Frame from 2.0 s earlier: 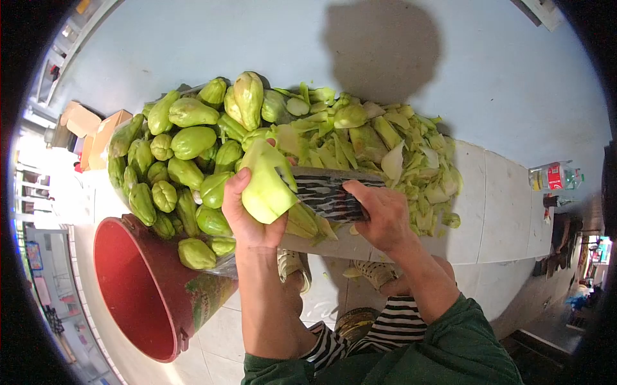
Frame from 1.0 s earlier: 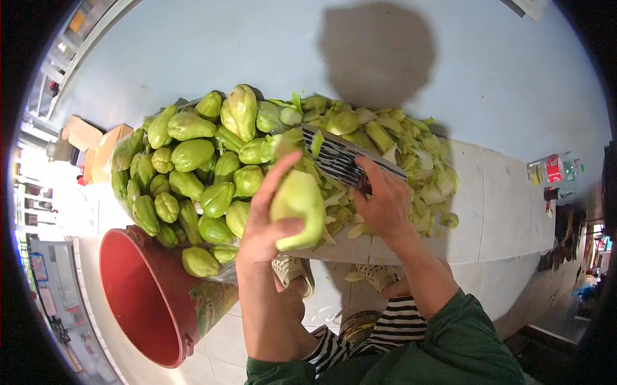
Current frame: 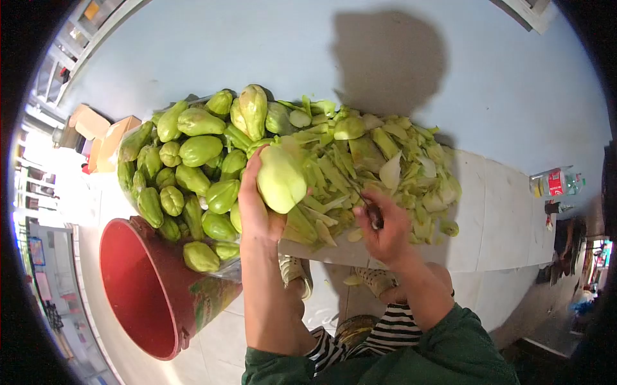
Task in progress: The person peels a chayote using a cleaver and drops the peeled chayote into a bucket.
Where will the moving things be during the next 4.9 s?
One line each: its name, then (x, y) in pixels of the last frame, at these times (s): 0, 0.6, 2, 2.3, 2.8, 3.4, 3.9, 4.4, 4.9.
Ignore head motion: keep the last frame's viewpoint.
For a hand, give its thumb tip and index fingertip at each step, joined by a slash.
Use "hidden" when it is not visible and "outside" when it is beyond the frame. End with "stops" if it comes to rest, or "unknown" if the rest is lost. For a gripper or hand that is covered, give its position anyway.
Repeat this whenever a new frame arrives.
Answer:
black patterned cleaver: (357, 191) (324, 217) (332, 208) (336, 208) (342, 215) (337, 218) (341, 214) (340, 209) (350, 195)
peeled pale green chayote: (281, 179) (278, 185) (293, 188) (289, 194) (296, 195) (295, 200) (302, 201) (300, 203) (301, 209)
left hand: (253, 157)/(273, 148) (250, 164)/(270, 160) (265, 167)/(281, 161) (261, 168)/(276, 163) (268, 168)/(283, 163) (270, 171)/(282, 166) (277, 173)/(286, 168) (276, 173)/(284, 169) (290, 188)/(296, 175)
right hand: (357, 214)/(366, 193) (333, 239)/(339, 222) (334, 227)/(343, 222) (338, 228)/(346, 225) (337, 233)/(345, 229) (328, 237)/(338, 233) (332, 233)/(344, 232) (329, 230)/(337, 226) (348, 216)/(352, 207)

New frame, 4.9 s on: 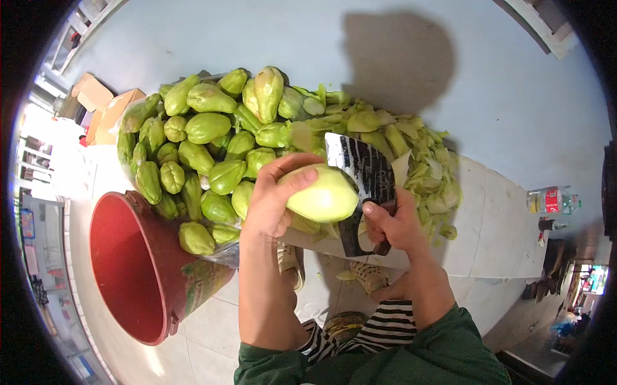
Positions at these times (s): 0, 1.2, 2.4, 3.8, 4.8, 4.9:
black patterned cleaver: (366, 185) (372, 183) (379, 177) (364, 186) (365, 170) (366, 174)
peeled pale green chayote: (319, 193) (333, 188) (341, 181) (327, 198) (342, 187) (340, 190)
left hand: (312, 170)/(316, 158) (341, 184)/(334, 163) (347, 174)/(338, 151) (343, 205)/(332, 173) (355, 188)/(347, 165) (356, 193)/(347, 171)
right hand: (363, 205)/(366, 198) (369, 194)/(373, 202) (344, 212)/(355, 201) (340, 229)/(349, 204) (339, 220)/(346, 203) (338, 221)/(345, 202)

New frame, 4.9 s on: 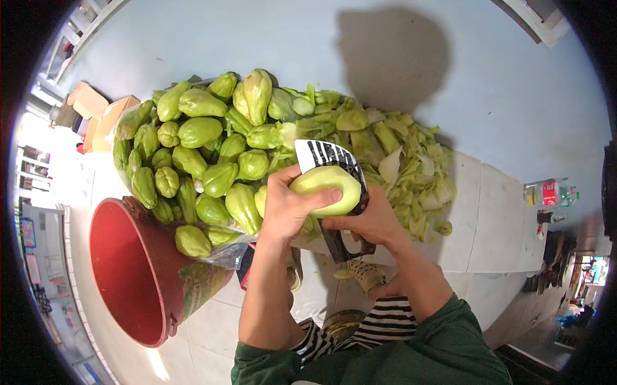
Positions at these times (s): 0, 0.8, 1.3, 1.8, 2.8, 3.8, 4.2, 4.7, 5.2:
black patterned cleaver: (352, 173) (345, 164) (337, 160) (334, 166) (319, 229) (351, 185) (360, 170) (363, 166) (376, 164)
peeled pale green chayote: (325, 191) (323, 186) (322, 183) (330, 196) (325, 189) (295, 170) stops
peeled chayote half: hidden hidden hidden hidden hidden (372, 153) (382, 141) (382, 140) (379, 137)
right hand: (324, 221)/(332, 201) (322, 212)/(329, 196) (319, 209)/(325, 190) (332, 222)/(339, 208) (331, 204)/(330, 210) (382, 164)/(362, 181) (386, 146)/(380, 169) (380, 146)/(381, 164) (381, 148)/(385, 157)

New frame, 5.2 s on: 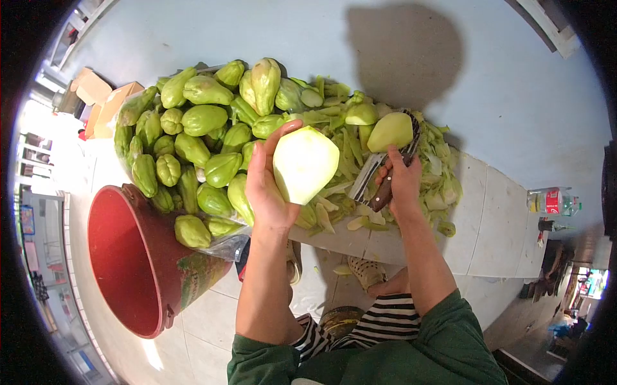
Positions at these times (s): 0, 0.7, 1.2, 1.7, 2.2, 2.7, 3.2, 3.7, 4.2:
black patterned cleaver: (386, 161) (407, 145) (364, 157) (354, 167) (346, 174) (341, 182) (341, 184) stops
peeled pale green chayote: (305, 165) (297, 160) (297, 157) (299, 153) (282, 156) (282, 159) (280, 163) (277, 163) (283, 164)
peeled chayote half: (390, 133) (391, 114) stops
left hand: (248, 142)/(295, 124) (288, 148)/(291, 137) (284, 149)/(283, 137) (275, 144)/(291, 134) (248, 153)/(272, 131) (249, 150)/(284, 126) (246, 153)/(278, 122) (243, 152)/(274, 121) (250, 154)/(282, 125)
right hand: (391, 145)/(395, 154) (408, 144)/(412, 152) (379, 165)/(375, 178) (371, 172)/(366, 184) (363, 177)/(362, 193) (357, 181)/(355, 195) (355, 187)/(357, 200) stops

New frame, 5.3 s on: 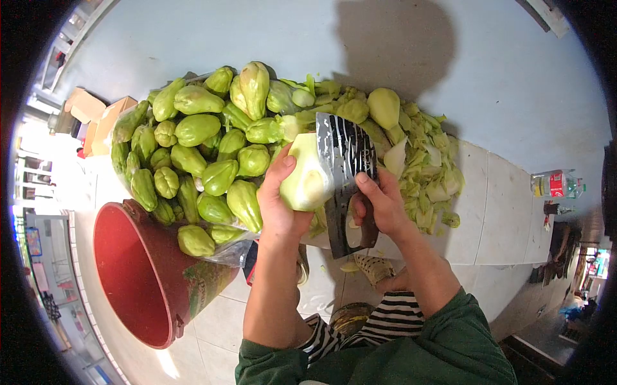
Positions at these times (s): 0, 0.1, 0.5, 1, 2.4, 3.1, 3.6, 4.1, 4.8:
peeled pale green chayote: (306, 173) (306, 173) (305, 170) (291, 165) (287, 174) (296, 177) stops
left hand: (284, 157)/(310, 142) (286, 155)/(309, 141) (302, 152)/(301, 137) (273, 147)/(280, 133) (261, 159)/(285, 136) (275, 165)/(297, 142) (274, 164)/(299, 141) (277, 163)/(301, 145) (272, 164)/(298, 144)
right hand: (360, 173)/(354, 188) (360, 172)/(356, 188) (354, 174)/(353, 190) (358, 174)/(356, 189) (351, 183)/(355, 200) (356, 176)/(356, 192) (358, 176)/(355, 194) (354, 179)/(355, 197) (351, 179)/(351, 202)

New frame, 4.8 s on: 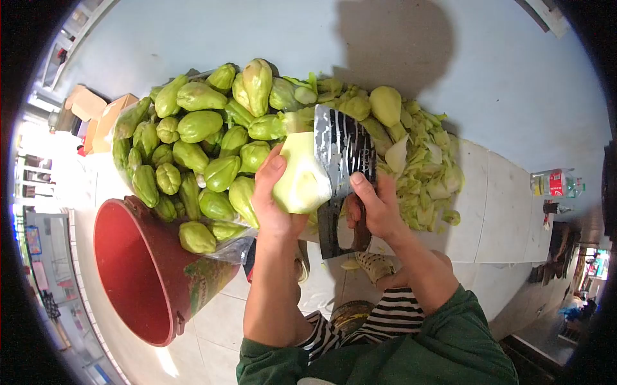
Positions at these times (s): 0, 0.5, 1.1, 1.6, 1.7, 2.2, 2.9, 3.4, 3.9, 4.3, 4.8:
black patterned cleaver: (344, 168) (343, 168) (345, 166) (346, 169) (344, 169) (342, 166) (389, 131) (394, 131) (378, 134) (349, 169) (347, 175)
peeled pale green chayote: (301, 174) (303, 176) (311, 175) (314, 175) (313, 174) (303, 166) (283, 164) (290, 166) stops
whitish chayote core: hidden hidden hidden hidden hidden hidden (365, 133) (362, 136) (341, 156) hidden hidden
left hand: (277, 158)/(302, 139) (276, 157)/(302, 140) (286, 155)/(310, 137) (301, 153)/(311, 130) (301, 155)/(309, 129) (323, 154)/(305, 128) (241, 145)/(273, 117) (242, 151)/(280, 116) (265, 155)/(294, 121) (273, 152)/(294, 121) (272, 158)/(291, 125)
right hand: (354, 174)/(354, 197) (350, 177)/(351, 204) (347, 180)/(350, 202) (325, 197)/(340, 190) (324, 199)/(340, 193) (323, 195)/(340, 185) (370, 147)/(382, 154) (373, 145)/(389, 142) (364, 158)/(382, 150) (349, 176)/(357, 176) (347, 182)/(358, 183)

